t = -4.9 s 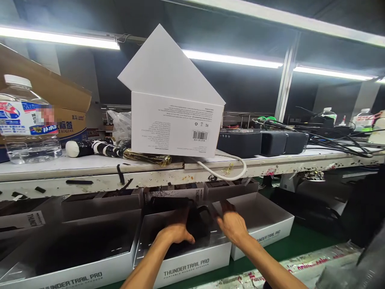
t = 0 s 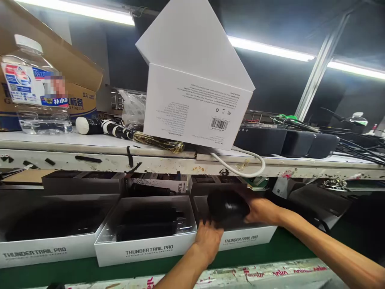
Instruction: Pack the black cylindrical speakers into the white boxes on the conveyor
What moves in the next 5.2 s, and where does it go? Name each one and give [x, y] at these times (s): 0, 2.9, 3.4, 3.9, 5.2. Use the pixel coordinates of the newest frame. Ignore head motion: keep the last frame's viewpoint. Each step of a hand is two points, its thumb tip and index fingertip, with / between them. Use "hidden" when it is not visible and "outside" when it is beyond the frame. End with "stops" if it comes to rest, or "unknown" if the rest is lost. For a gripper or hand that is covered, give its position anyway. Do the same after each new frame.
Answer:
black cylindrical speaker: [230, 207] hidden [207, 206] [206, 218] [205, 216]
white Thunder Trail Pro box: [235, 223] hidden [193, 231] [205, 219] [207, 224]

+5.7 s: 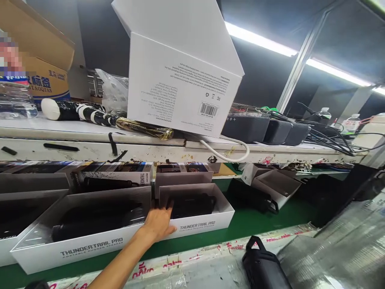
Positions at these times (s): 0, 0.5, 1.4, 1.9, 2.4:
black cylindrical speaker: [190, 206] [189, 204] [189, 198] [187, 196] [185, 206]
clear plastic insert: hidden [253, 209] [223, 190] [216, 194] [201, 209]
left hand: [173, 228]/[172, 201] [189, 213]/[178, 196] [190, 213]/[186, 185] [186, 212]/[184, 183] [179, 224]/[182, 192]

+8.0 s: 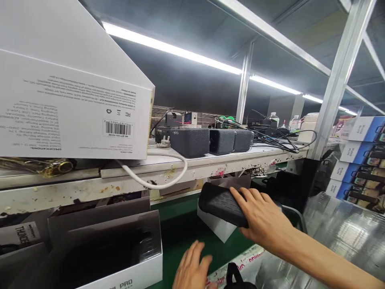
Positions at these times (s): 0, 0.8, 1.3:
black cylindrical speaker: [232, 206] [233, 203] [215, 215]
white Thunder Trail Pro box: [221, 221] [214, 228] [202, 247]
left hand: [218, 275]/[218, 249] [189, 251]/[192, 243] [204, 244]/[191, 204]
right hand: [246, 222]/[230, 190] [249, 208]/[227, 188] [238, 220]/[216, 212]

